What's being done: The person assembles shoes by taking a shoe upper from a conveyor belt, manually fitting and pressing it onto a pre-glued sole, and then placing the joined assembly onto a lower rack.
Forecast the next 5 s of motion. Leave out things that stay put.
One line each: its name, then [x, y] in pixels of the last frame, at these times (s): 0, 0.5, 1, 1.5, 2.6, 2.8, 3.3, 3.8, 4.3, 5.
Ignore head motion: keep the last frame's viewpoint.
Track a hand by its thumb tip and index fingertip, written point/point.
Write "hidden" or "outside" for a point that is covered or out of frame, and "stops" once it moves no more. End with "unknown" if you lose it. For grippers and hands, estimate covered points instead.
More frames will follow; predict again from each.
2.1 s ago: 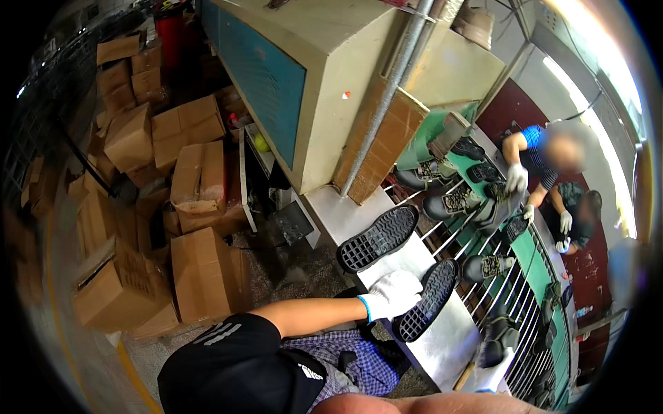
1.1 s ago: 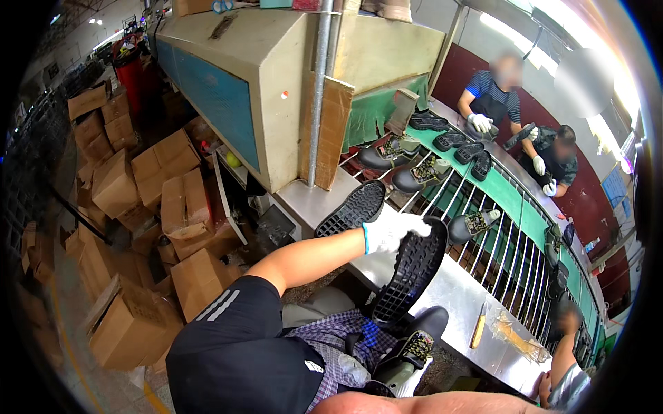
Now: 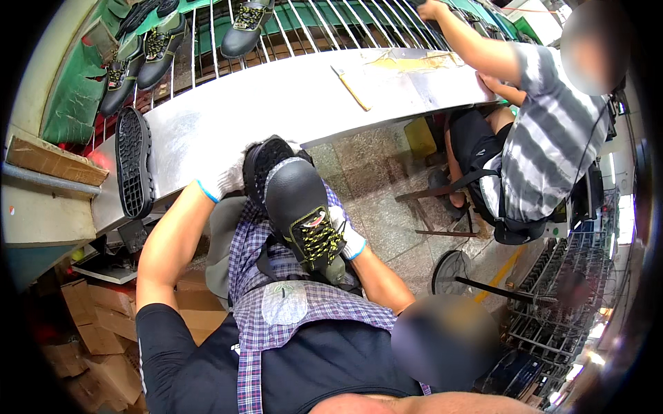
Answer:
black shoe upper with yellow laces: [306, 217] [301, 227] [299, 225] [296, 226] [304, 210] [285, 180] [279, 218] [294, 217] [292, 211] [283, 196]
black rubber sole: [265, 168] [257, 177] [265, 170] [262, 172] [269, 175] [249, 114] [239, 188] [263, 200] [261, 189] [245, 180]
left hand: [259, 140]/[278, 139] [257, 145]/[269, 138] [263, 133]/[282, 134] [261, 125]/[295, 132] [279, 119]/[314, 127] [274, 153]/[264, 95] [247, 206]/[254, 167] [260, 217]/[259, 173] [262, 222]/[249, 169] [250, 238]/[216, 176]
right hand: [309, 215]/[296, 210] [306, 233]/[294, 230] [307, 231]/[297, 228] [307, 233]/[295, 231] [306, 210]/[296, 203] [296, 184]/[278, 178] [265, 172]/[244, 132] [312, 136]/[294, 121] [306, 135]/[285, 119] [272, 132]/[246, 137]

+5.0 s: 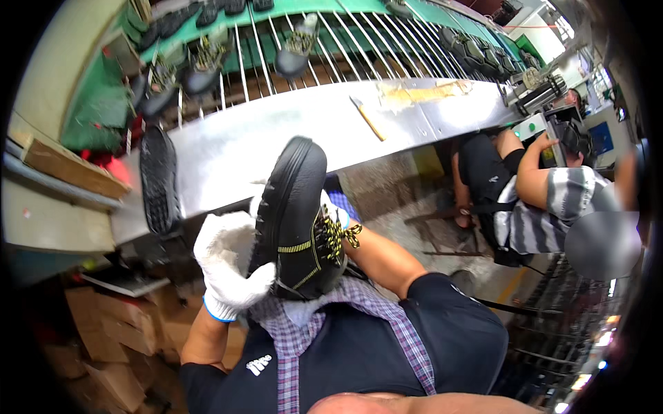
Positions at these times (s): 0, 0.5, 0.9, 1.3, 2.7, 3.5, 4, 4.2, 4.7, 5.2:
black shoe upper with yellow laces: [304, 228] [292, 231] [296, 228] [297, 226] [281, 241] [296, 241] [282, 232] [281, 236] [282, 234] [281, 198]
black rubber sole: [269, 212] [319, 206] [315, 191] [332, 202] [303, 212] [319, 206] [302, 191] [321, 248] [320, 213] [322, 157]
left hand: [278, 267]/[247, 211] [284, 200]/[283, 165] [287, 202]/[285, 164] [296, 193]/[297, 157] [287, 165]/[282, 164] [314, 165]/[307, 155] [245, 145]/[261, 141] [240, 151]/[259, 138] [243, 148]/[262, 131] [221, 188]/[258, 181]
right hand: [293, 165]/[268, 167] [306, 241]/[328, 187] [322, 189]/[317, 169] [289, 155]/[290, 156] [301, 242]/[313, 193] [322, 259]/[320, 217] [295, 200]/[302, 174] [281, 183]/[278, 160] [273, 148]/[264, 140] [289, 216]/[315, 106]

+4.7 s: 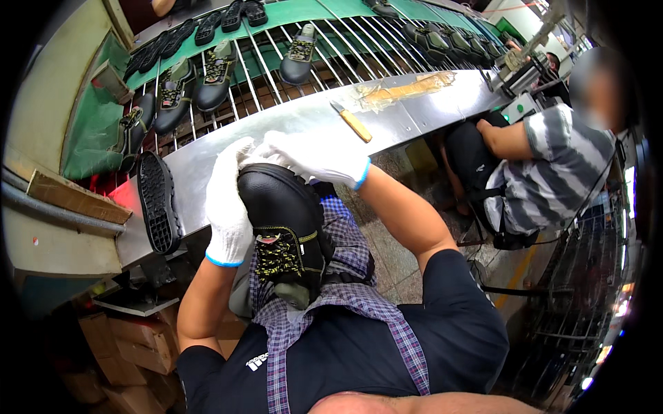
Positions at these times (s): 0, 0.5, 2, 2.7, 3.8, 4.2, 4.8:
black shoe upper with yellow laces: [282, 236] [277, 201] [214, 175] [245, 150] [282, 115] [285, 132] [222, 119]
black rubber sole: [316, 212] [311, 159] [268, 128] [270, 129] [307, 100] [311, 118] [259, 115]
left hand: [237, 158]/[253, 141] [221, 200]/[255, 191] [225, 217]/[192, 154] [265, 190]/[210, 160] [294, 151]/[249, 110] [289, 176]/[256, 109] [228, 117]/[208, 68]
right hand: [265, 156]/[257, 151] [284, 212]/[296, 110] [316, 99]/[277, 86] [271, 126]/[251, 104] [290, 81]/[272, 79] [291, 98]/[275, 99] [253, 56]/[235, 53]

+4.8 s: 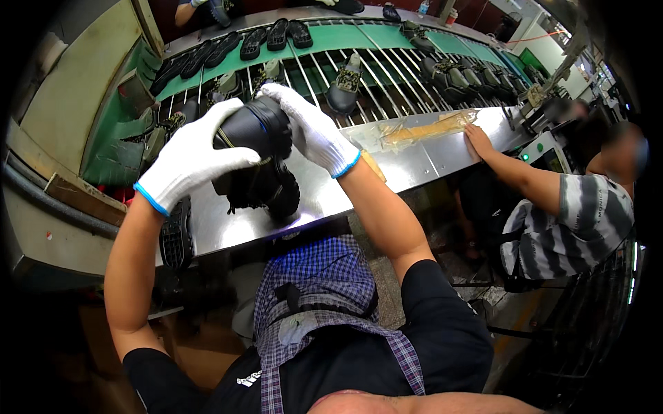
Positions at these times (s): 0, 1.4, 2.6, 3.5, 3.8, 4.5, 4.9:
black shoe upper with yellow laces: [247, 155] [221, 158] [317, 267] [331, 213] [407, 83] [407, 72] [407, 72]
black rubber sole: [282, 155] [253, 156] [342, 261] [363, 204] [421, 92] [409, 81] [409, 81]
black shoe upper with yellow laces: [345, 85] [345, 85] [345, 85] [345, 85] [345, 85] [356, 76] [365, 88]
left hand: [252, 157]/[235, 103] [221, 148]/[196, 117] [324, 322]/[345, 315] [288, 285]/[290, 262] [254, 242]/[240, 218] [252, 227]/[243, 214] [256, 227]/[243, 209]
right hand: [279, 96]/[261, 89] [266, 169]/[261, 148] [352, 294]/[352, 266] [348, 211]/[338, 191] [428, 77]/[417, 82] [359, 114]/[376, 91] [391, 101]/[383, 113]

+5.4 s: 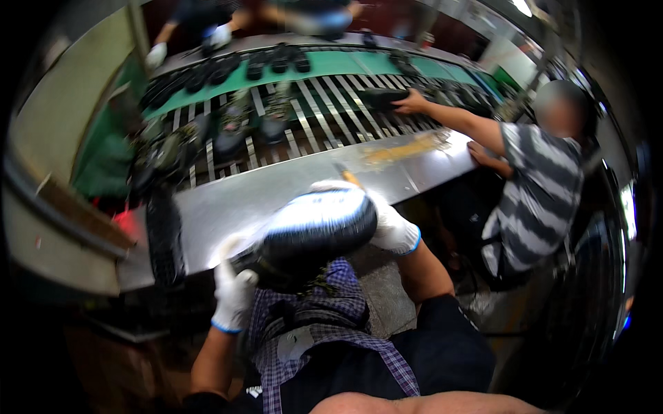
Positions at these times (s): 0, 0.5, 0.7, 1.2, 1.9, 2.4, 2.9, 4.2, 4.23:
black shoe upper with yellow laces: [309, 236] [323, 266] [324, 266] [320, 242] [307, 298] [310, 303] [302, 308] [282, 287] [281, 288]
black rubber sole: [165, 236] [170, 254] [167, 235] [258, 240] [271, 254] [273, 261] [276, 264] [249, 229] [250, 230]
left hand: [254, 268]/[241, 235] [182, 203]/[169, 187] [166, 192]/[147, 183] [241, 215]/[252, 176] [267, 224]/[297, 231] [271, 225]/[299, 230] [291, 240]/[310, 235] [272, 259]/[261, 217] [269, 257]/[258, 221]
right hand: [334, 217]/[310, 192] [342, 253]/[318, 259] [344, 269]/[323, 273] [333, 238]/[296, 249] [325, 287]/[308, 295] [328, 293]/[308, 302] [326, 297]/[305, 304] [309, 287]/[303, 284] [310, 290]/[307, 286]

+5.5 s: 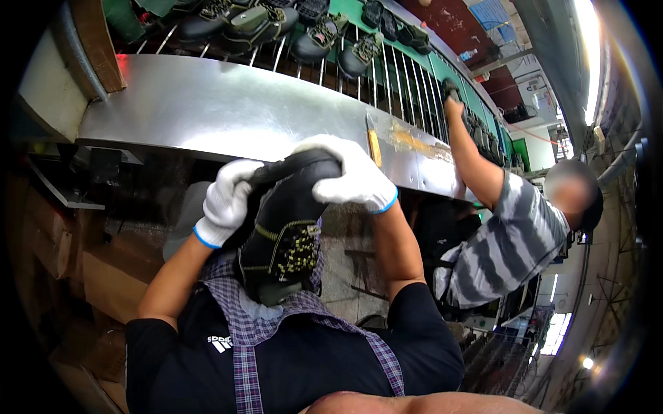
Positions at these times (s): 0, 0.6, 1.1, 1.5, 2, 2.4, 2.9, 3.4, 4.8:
black shoe upper with yellow laces: [285, 230] [283, 227] [289, 226] [287, 224] [291, 227] [297, 224] [274, 203] [248, 200] [261, 195]
black rubber sole: [267, 176] [256, 199] [277, 177] [276, 177] [285, 183] [285, 180] [290, 136] [277, 170] [293, 167]
left hand: [252, 184]/[251, 171] [287, 140]/[289, 143] [262, 201]/[289, 157] [257, 205]/[280, 161] [258, 227]/[270, 204] [283, 219]/[265, 168] [262, 129]/[256, 138] [233, 103]/[254, 111] [288, 116]/[278, 126]
right hand: [312, 196]/[296, 153] [296, 194]/[295, 143] [315, 193]/[306, 147] [315, 193]/[308, 142] [328, 200]/[319, 145] [363, 168]/[312, 125] [310, 134]/[296, 106] [270, 211]/[291, 171] [302, 176]/[300, 160]

